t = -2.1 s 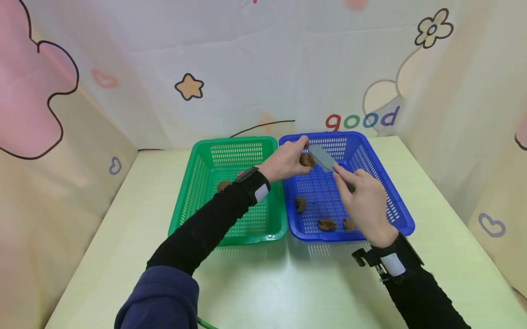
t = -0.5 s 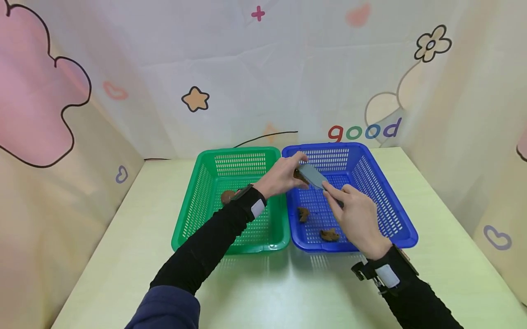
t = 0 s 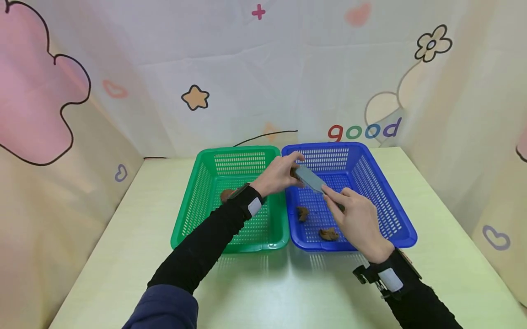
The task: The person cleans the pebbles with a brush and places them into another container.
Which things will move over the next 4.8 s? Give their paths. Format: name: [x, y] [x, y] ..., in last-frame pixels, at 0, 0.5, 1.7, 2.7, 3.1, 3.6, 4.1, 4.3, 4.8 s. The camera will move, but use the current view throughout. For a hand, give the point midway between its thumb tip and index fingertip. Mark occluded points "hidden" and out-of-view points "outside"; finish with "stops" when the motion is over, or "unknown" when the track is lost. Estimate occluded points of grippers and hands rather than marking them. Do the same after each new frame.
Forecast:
grey-blue scrub brush: [316, 184] [320, 183] [322, 187] [335, 191] [334, 192] [331, 192] stops
tan oval pebble: [294, 172] [294, 172] [293, 175] [295, 160] [285, 161] [262, 165] [244, 174] [243, 180] [244, 195]
brown lump of mud: hidden [301, 178] [302, 181] [317, 187] [316, 187] [312, 188] stops
left hand: [306, 173] [304, 173] [301, 173] [301, 161] [291, 162] [269, 165] [252, 175] [250, 180] [250, 193]
right hand: [325, 190] [326, 190] [329, 194] [342, 199] [341, 199] [337, 199] stops

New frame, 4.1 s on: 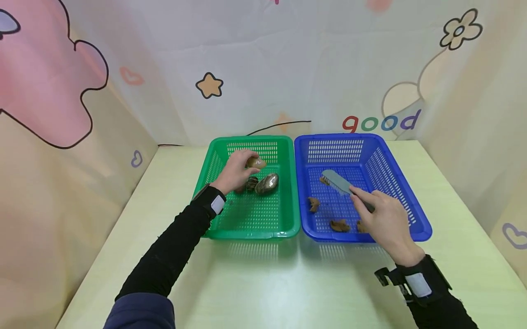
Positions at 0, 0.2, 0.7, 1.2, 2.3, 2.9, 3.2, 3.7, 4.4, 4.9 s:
tan oval pebble: [257, 163] [256, 168] [256, 183] [256, 190] [253, 198] [249, 200] [249, 200] hidden hidden hidden
brown lump of mud: [324, 180] [324, 181] [324, 181] [325, 182] [324, 183] [321, 182] [318, 180] [311, 176] [316, 175] [320, 176]
left hand: [264, 164] [262, 169] [262, 182] [261, 190] [256, 199] [270, 190] [287, 183] [316, 180] [318, 179] [323, 172]

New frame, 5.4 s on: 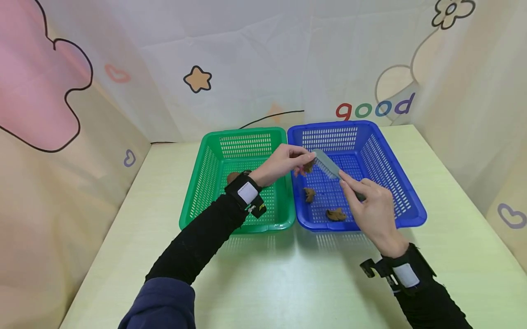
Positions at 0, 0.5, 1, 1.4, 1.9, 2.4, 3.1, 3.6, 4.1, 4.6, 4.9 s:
grey-blue scrub brush: [333, 168] [347, 167] [358, 161] [363, 161] [362, 161] [358, 162] [364, 159] [375, 159] [378, 162] [377, 163] [382, 157]
brown lump of mud: [308, 166] [309, 182] [309, 151] [312, 149] [313, 152] [310, 151] [314, 149] hidden hidden hidden hidden
left hand: [314, 162] [317, 171] [316, 156] [319, 155] [317, 152] [315, 149] [318, 152] [337, 175] [338, 183] [341, 186] [336, 185]
right hand: [340, 177] [350, 174] [363, 171] [368, 170] [367, 171] [364, 172] [370, 169] [380, 169] [383, 171] [384, 172] [387, 169]

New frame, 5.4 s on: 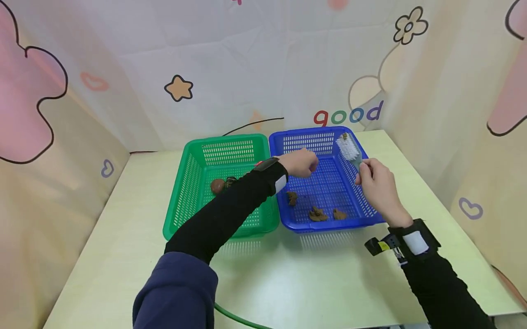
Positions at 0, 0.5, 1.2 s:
left hand: [312, 173] [275, 161] unknown
right hand: [357, 166] [345, 158] unknown

